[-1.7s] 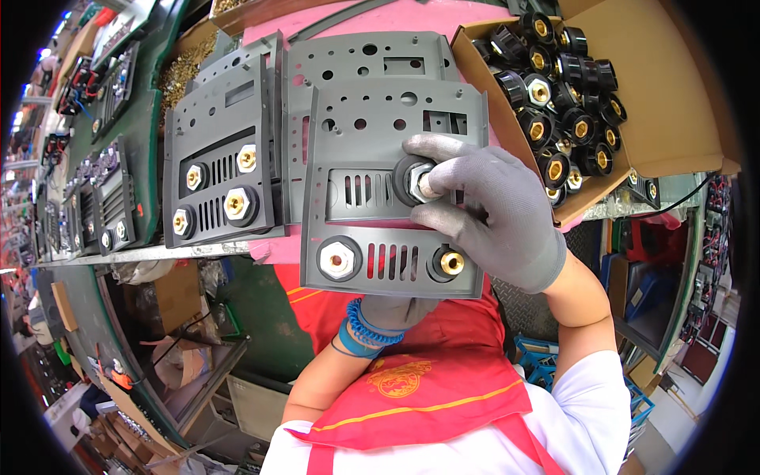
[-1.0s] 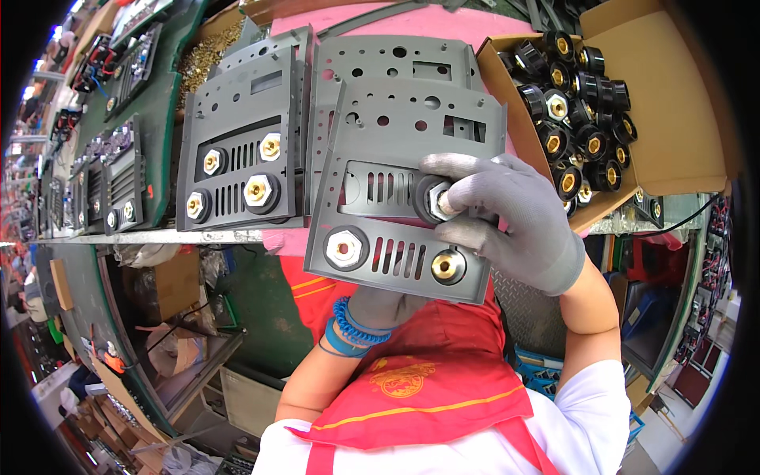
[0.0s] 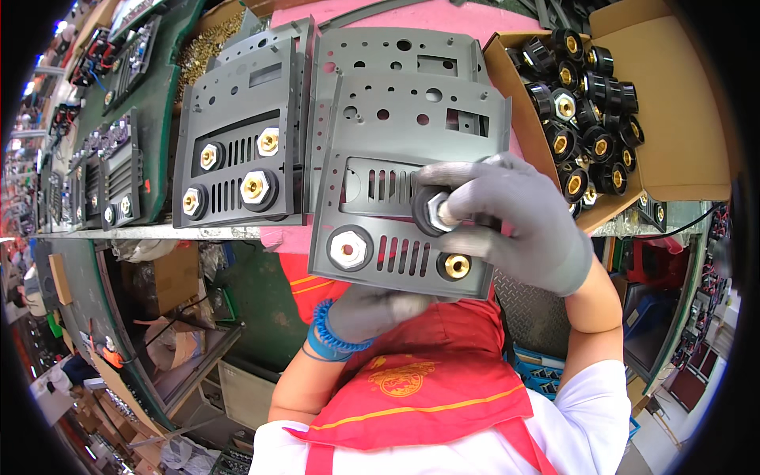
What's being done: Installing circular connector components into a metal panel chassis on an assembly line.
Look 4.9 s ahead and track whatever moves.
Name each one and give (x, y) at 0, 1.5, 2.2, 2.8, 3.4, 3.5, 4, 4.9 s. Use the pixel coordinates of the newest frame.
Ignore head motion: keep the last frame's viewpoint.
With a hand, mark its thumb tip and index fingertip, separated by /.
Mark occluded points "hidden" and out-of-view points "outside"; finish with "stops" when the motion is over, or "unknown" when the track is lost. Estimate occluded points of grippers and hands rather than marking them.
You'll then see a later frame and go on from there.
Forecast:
gray perforated metal panel: hidden (431, 165) (434, 167) (437, 168) (432, 170) (435, 170) (433, 150) (261, 94)
black ring with silver hex nut: (438, 210) (472, 255) (469, 256) (472, 258) (474, 259) (461, 259) hidden hidden
right hand: (452, 240)/(455, 210) (489, 284)/(489, 260) (487, 276)/(479, 249) (494, 301)/(462, 286) (512, 289)/(505, 247) (484, 288)/(468, 258) (460, 326)/(429, 212) (252, 178)/(221, 136)

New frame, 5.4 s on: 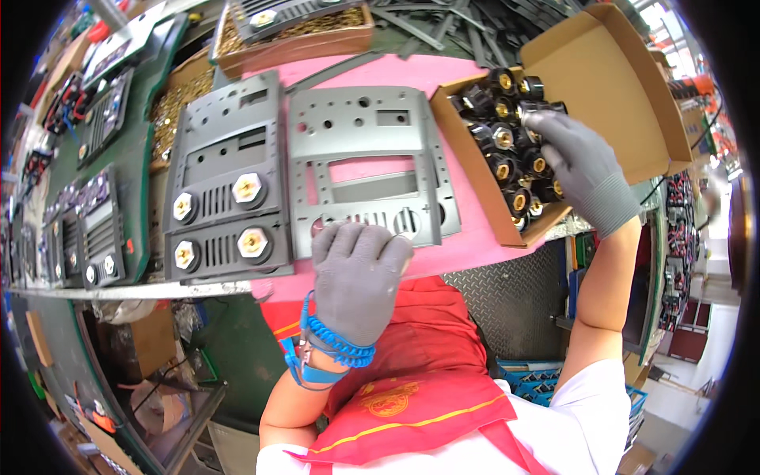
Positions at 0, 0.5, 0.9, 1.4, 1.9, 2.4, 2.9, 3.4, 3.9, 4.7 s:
gray perforated metal panel: (362, 170) (385, 192) (384, 190) (384, 190) (384, 190) (384, 190) (384, 190) (384, 190) (388, 222) (384, 213)
black ring with silver hex nut: hidden hidden (508, 204) (408, 279) (379, 304) (366, 329) (378, 324) (388, 235) (409, 272) (371, 284)
black and brass connector socket: hidden hidden (497, 210) (392, 280) (367, 297) (348, 316) (371, 318) (371, 302) (390, 299) (384, 283)
left hand: (404, 259)/(405, 244) (421, 282)/(425, 270) (447, 315)/(445, 291) (416, 310)/(378, 281) (378, 330)/(369, 298) (322, 336)/(359, 294) (345, 316)/(395, 302) (348, 313)/(372, 296) (357, 317)/(388, 279) (345, 294)/(389, 261)
right hand: (543, 149)/(529, 121) (504, 175)/(505, 147) (515, 216)/(496, 164) (426, 275)/(397, 235) (405, 333)/(381, 317) (443, 234)/(429, 217) (400, 346)/(389, 323) (402, 251)/(401, 233) (429, 291)/(422, 269) (414, 302)/(390, 284)

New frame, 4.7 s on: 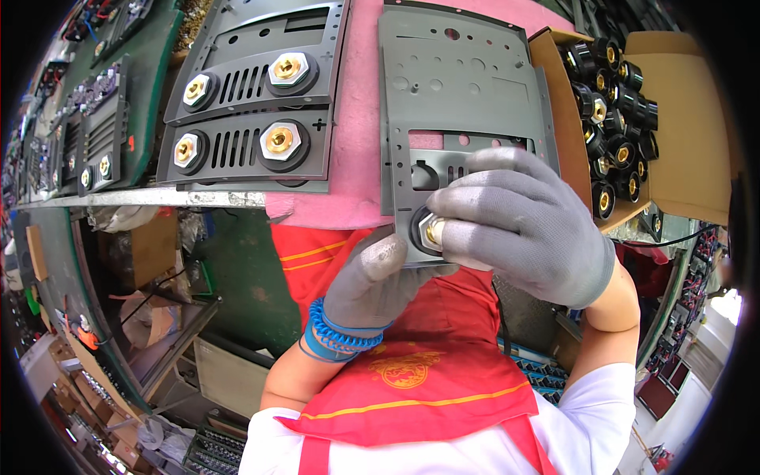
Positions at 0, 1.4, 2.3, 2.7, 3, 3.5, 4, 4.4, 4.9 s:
black ring with silver hex nut: (431, 232) (438, 228) (398, 212) stops
black ring with silver hex nut: hidden hidden (628, 155) (631, 190) (513, 253) (435, 292) (432, 312) (423, 298) (442, 326)
black and brass connector socket: hidden hidden (627, 155) (622, 186) (498, 270) (407, 277) (405, 293) (398, 282) (405, 307)
left hand: (386, 236)/(443, 206) (399, 236)/(453, 207) (291, 237)/(366, 228) (425, 343)/(450, 319) (472, 298)/(506, 275) (409, 314)/(406, 276) (385, 336)/(407, 283) (375, 320)/(410, 269) (393, 311)/(418, 293)
right hand: (468, 266)/(448, 236) (462, 299)/(500, 240) (630, 170)/(633, 129) (612, 220)/(625, 165) (512, 308)/(504, 203) (462, 347)/(456, 330) (506, 272)/(517, 247) (481, 288)/(494, 261) (467, 335)/(478, 317)

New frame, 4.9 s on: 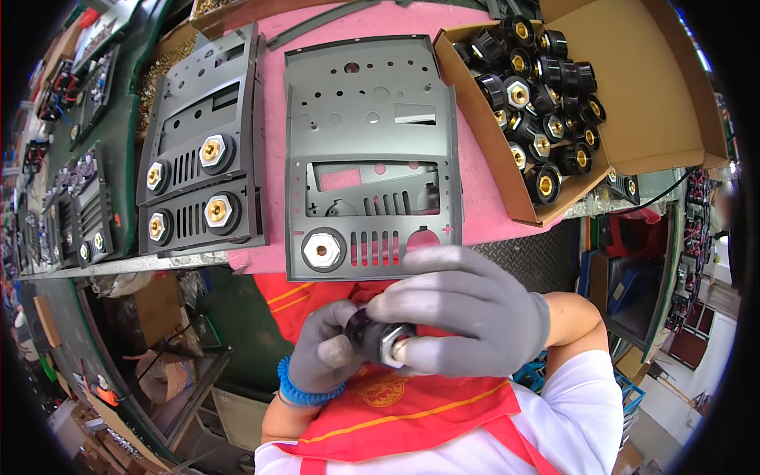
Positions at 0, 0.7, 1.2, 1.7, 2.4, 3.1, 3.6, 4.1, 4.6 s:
gray perforated metal panel: (372, 175) (373, 197) (374, 194) (362, 187) (364, 186) (363, 186) (367, 180) (365, 182) (372, 182)
black ring with silver hex nut: (323, 249) (314, 264) (320, 266) (319, 233) (317, 233) (324, 234) (324, 228) (319, 230) (325, 232)
black ring with silver hex nut: (392, 343) (399, 205) (413, 257) (427, 252) (426, 254) (433, 252) (428, 248) (427, 252) (431, 254)
black and brass connector socket: (362, 330) (416, 281) (422, 284) (426, 273) (433, 254) (434, 250) (432, 251) (430, 252) hidden
left hand: (347, 335)/(373, 316) (395, 294)/(406, 249) (392, 308)/(403, 256) (403, 283)/(416, 232) (401, 284)/(410, 227) (407, 280)/(419, 230) (409, 279)/(424, 229) (403, 278)/(414, 233) (411, 282)/(417, 232)
right hand: (408, 349)/(406, 331) (408, 233)/(417, 208) (429, 278)/(424, 252) (455, 280)/(443, 256) (447, 283)/(442, 252) (447, 283)/(440, 252) (428, 287)/(430, 248) (442, 282)/(433, 252) (440, 283)/(435, 247)

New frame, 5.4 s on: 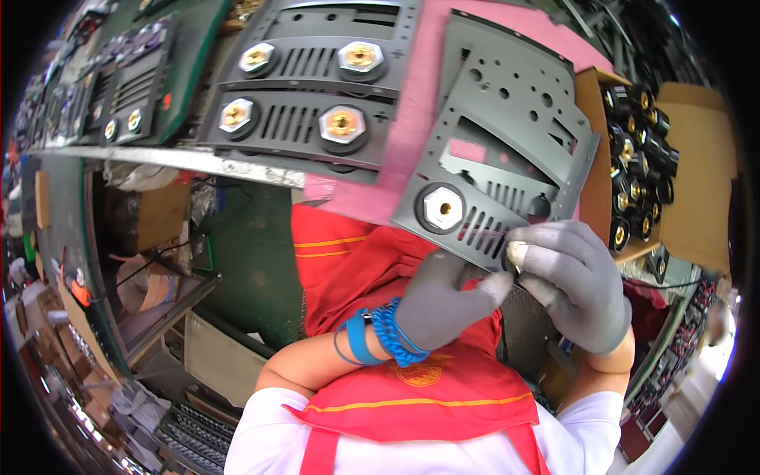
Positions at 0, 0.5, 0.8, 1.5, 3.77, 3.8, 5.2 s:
gray perforated metal panel: (499, 164) (449, 20) (332, 8) (316, 43) stops
black ring with silver hex nut: (441, 208) (333, 71) (216, 67) (223, 99) stops
black ring with silver hex nut: (513, 253) (470, 211) (435, 180) (330, 103) stops
black and brass connector socket: hidden hidden hidden hidden (582, 250) (577, 247) (464, 274)
left hand: (501, 281)/(512, 252) (469, 250)/(471, 176) (164, 179)/(178, 154) (188, 108)/(200, 75) (522, 320)/(512, 287) (524, 331)/(518, 277) (428, 290)/(462, 261)
right hand: (516, 294)/(518, 257) (432, 237)/(430, 103) (326, 165)/(279, 56) (646, 153)/(650, 107) (554, 268)/(605, 213) (554, 256)/(606, 212) (475, 329)/(498, 299)

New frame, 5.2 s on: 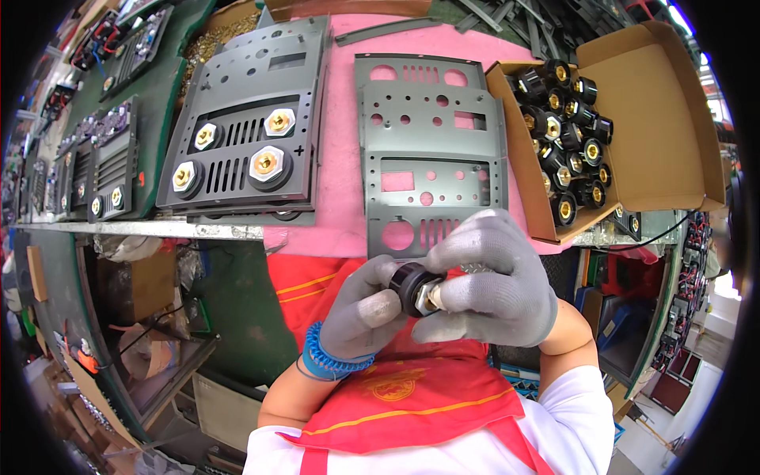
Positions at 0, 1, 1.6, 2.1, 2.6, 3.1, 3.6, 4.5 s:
gray perforated metal panel: (433, 169) (423, 204) (430, 193) (429, 184) (434, 184) (437, 184) (430, 186) (417, 175)
black ring with silver hex nut: (425, 294) (431, 247) (429, 231) (403, 257) (410, 260) (415, 262) (416, 260) (376, 237)
black and brass connector socket: (406, 283) (408, 280) (404, 271) (410, 267) (418, 262) (424, 265) (419, 262) (374, 239)
left hand: (377, 302)/(409, 273) (369, 281)/(407, 258) (389, 288)/(406, 255) (367, 277)/(409, 243) (373, 276)/(414, 245) (379, 276)/(421, 251) (372, 273)/(412, 244) (334, 288)/(359, 259)
right hand: (429, 329)/(435, 296) (439, 270)/(438, 246) (440, 256)/(439, 228) (432, 278)/(416, 252) (433, 281)/(424, 260) (428, 290)/(425, 252) (460, 306)/(487, 264) (579, 157)/(608, 136)

